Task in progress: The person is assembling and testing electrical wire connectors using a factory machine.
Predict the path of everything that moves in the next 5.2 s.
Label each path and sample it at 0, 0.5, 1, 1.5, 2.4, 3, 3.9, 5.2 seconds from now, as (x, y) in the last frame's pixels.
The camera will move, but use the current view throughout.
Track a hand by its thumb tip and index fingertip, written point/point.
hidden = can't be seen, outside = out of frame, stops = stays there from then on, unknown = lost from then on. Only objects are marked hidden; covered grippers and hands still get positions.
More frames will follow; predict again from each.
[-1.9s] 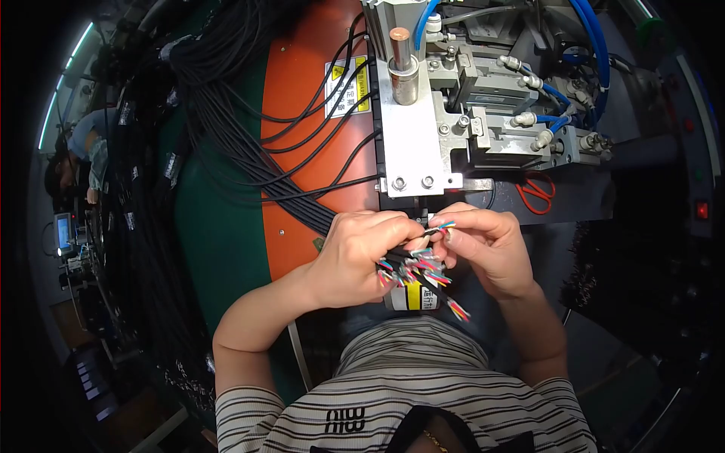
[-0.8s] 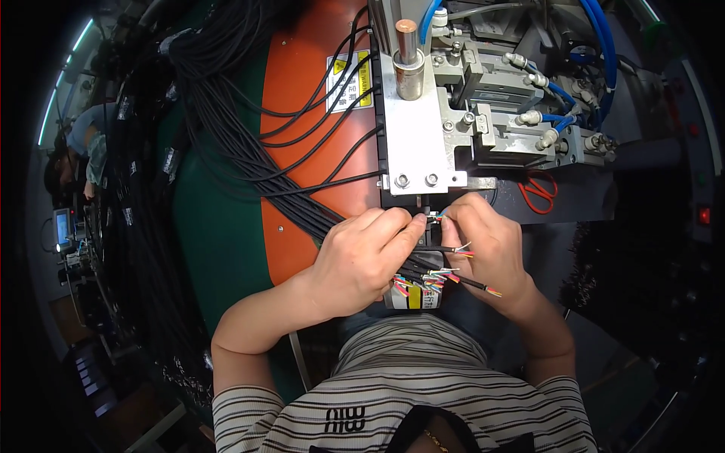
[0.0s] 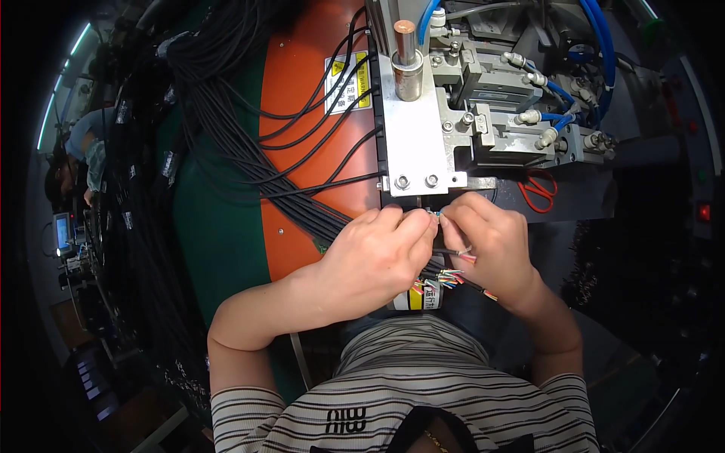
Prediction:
bundle of black cables: (297, 206) (282, 213) (286, 205) (289, 205) (291, 205) (289, 205) (289, 200) (278, 191)
black cable with colored wire ends: (428, 215) (412, 221) (343, 185) stops
black cable with colored wire ends: hidden hidden (427, 239) (437, 237) (441, 232) (433, 230) (420, 235) (416, 231)
left hand: (408, 252)/(433, 221) (361, 254)/(390, 227) (400, 278)/(414, 240) (410, 259)/(428, 230) (415, 259)/(434, 230) (426, 252)/(422, 231) (409, 263)/(416, 237) (407, 244)/(409, 239)
right hand: (445, 226)/(448, 219) (442, 227)/(444, 218) (443, 242)/(433, 230) (454, 226)/(442, 224) (453, 229)/(445, 222) (454, 233)/(440, 212) (441, 240)/(425, 230) unknown

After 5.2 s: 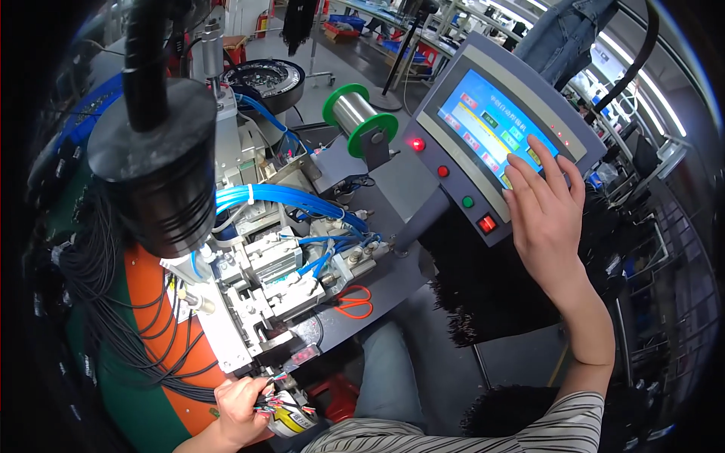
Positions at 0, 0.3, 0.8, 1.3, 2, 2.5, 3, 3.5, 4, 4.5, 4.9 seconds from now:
bundle of black cables: (172, 383) (177, 384) (181, 384) (176, 384) (209, 383) (209, 383) (168, 378) (176, 403) (174, 394) (181, 383) (183, 383)
left hand: (270, 391)/(267, 387) (274, 391)/(270, 387) (274, 399)/(274, 382) (273, 406)/(271, 388) (157, 190)/(163, 174) (125, 293)/(122, 279) (244, 406)/(245, 386) (241, 410)/(235, 387) (261, 415)/(248, 398) (274, 393)/(264, 387) (274, 386)/(265, 386)
right hand: (515, 191)/(514, 168) (515, 172)/(512, 151) (466, 203)/(453, 175) (432, 240)/(429, 217) (394, 322)/(393, 310) (402, 305)/(399, 291) (491, 168)/(490, 142) (420, 251)/(409, 237) (281, 390)/(264, 381) (281, 385)/(264, 365) (283, 372)/(268, 367)

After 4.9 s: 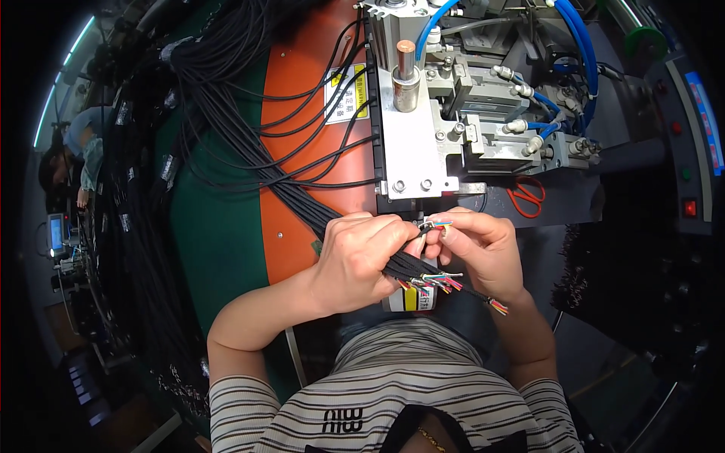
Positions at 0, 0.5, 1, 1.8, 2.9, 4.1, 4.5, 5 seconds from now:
bundle of black cables: (294, 199) (294, 203) (294, 209) (291, 202) (273, 196) (282, 183) (288, 184) (283, 178)
left hand: (420, 244)/(411, 239) (406, 256)/(421, 227) (392, 254)/(411, 220) (398, 250)/(418, 221) (371, 271)/(378, 245) (383, 258)/(398, 229) (384, 255)/(399, 231) (385, 251)/(400, 228)
right hand: (441, 231)/(425, 217) (444, 228)/(446, 224) (438, 228)/(440, 224) (435, 225)/(436, 217) (411, 250)/(403, 241) (414, 240)/(408, 231) (417, 239)/(406, 233) (417, 240)/(401, 230)

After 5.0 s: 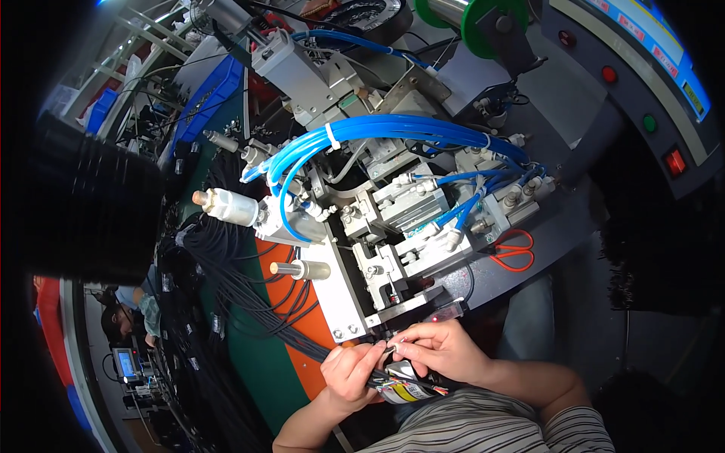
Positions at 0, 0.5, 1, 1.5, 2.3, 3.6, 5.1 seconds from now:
bundle of black cables: (285, 333) (291, 344) (299, 345) (304, 347) (306, 351) (298, 358) (301, 352)
black cable with colored wire ends: (386, 352) (380, 352) (393, 347) (396, 351) (388, 339) (333, 333) hidden
left hand: (382, 361)/(381, 344) (390, 369)/(383, 359) (396, 361)/(391, 350) (402, 367)/(397, 358) (393, 365)/(399, 336) (392, 373)/(384, 351) (402, 371)/(389, 357)
right hand: (399, 349)/(387, 343) (398, 359)/(382, 344) (413, 347)/(398, 338) (416, 344)/(412, 340) (412, 332)/(415, 328) (418, 348)/(409, 339) (401, 352)/(391, 335)

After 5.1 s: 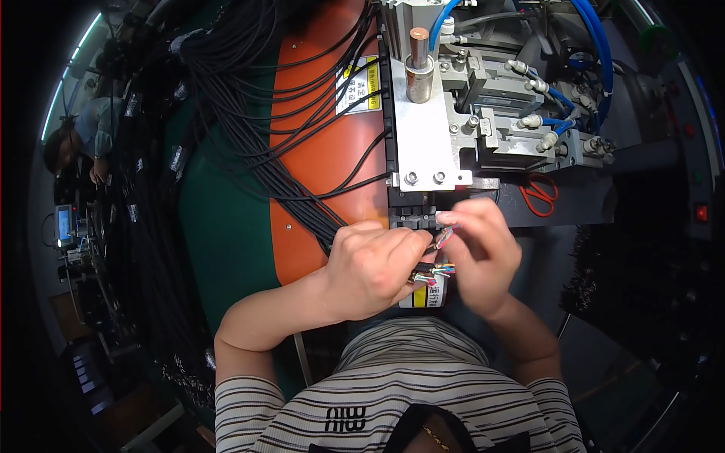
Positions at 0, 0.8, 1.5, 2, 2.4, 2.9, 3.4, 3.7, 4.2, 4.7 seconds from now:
bundle of black cables: (299, 204) (300, 202) (299, 207) (301, 207) (301, 207) (301, 207) (299, 203) (278, 190) (284, 191) (291, 188)
black cable with colored wire ends: (434, 243) (438, 234) (433, 221) (431, 217) (433, 218) (436, 216) (436, 213) (418, 211) hidden hidden
black cable with colored wire ends: hidden hidden hidden hidden hidden hidden hidden hidden (405, 243) (428, 227)
left hand: (423, 264)/(425, 240) (414, 258)/(416, 258) (408, 250)/(428, 218) (412, 248)/(431, 218) (409, 251)/(436, 216) (411, 253)/(436, 217) (410, 254)/(437, 213) (379, 238)/(404, 212) (377, 243)/(395, 222) (401, 240)/(420, 223)
right hand: (433, 239)/(440, 212) (447, 238)/(435, 227) (454, 220)/(455, 219) (453, 223)/(453, 219) (450, 224)/(452, 221) (450, 227)/(451, 221) (451, 214)/(452, 204) (448, 214)/(452, 212) (425, 263)/(416, 238) (449, 236)/(436, 218)

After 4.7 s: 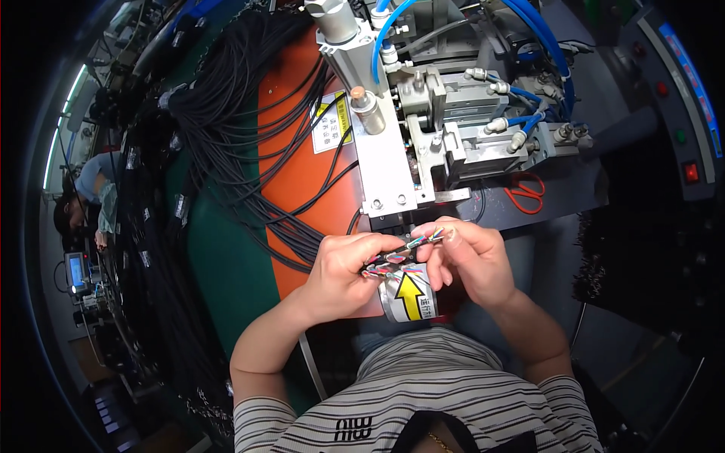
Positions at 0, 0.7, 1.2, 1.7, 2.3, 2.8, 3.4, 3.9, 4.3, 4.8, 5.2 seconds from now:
black cable with colored wire ends: (410, 245) (415, 242) (417, 243) (415, 236) (417, 235) (414, 229) hidden hidden hidden hidden hidden
black cable with colored wire ends: hidden hidden hidden hidden hidden hidden (394, 256) (411, 242) (420, 246) (417, 240) (414, 246)
left hand: (388, 260)/(402, 242) (406, 273)/(408, 249) (406, 274)/(405, 259) (392, 275)/(409, 236) (400, 273)/(421, 236) (389, 266)/(412, 233) (381, 266)/(386, 247) (393, 269)/(401, 237) (411, 268)/(412, 251) (407, 267)/(407, 251) (401, 268)/(403, 266)
right hand: (431, 250)/(415, 235) (432, 240)/(421, 220) (432, 245)/(417, 234) (431, 243)/(437, 241) (437, 235)/(435, 226) (434, 225)/(434, 221) (422, 265)/(404, 240) (425, 240)/(410, 231) (425, 245)/(414, 240) (435, 239)/(416, 225) (426, 246)/(413, 237)

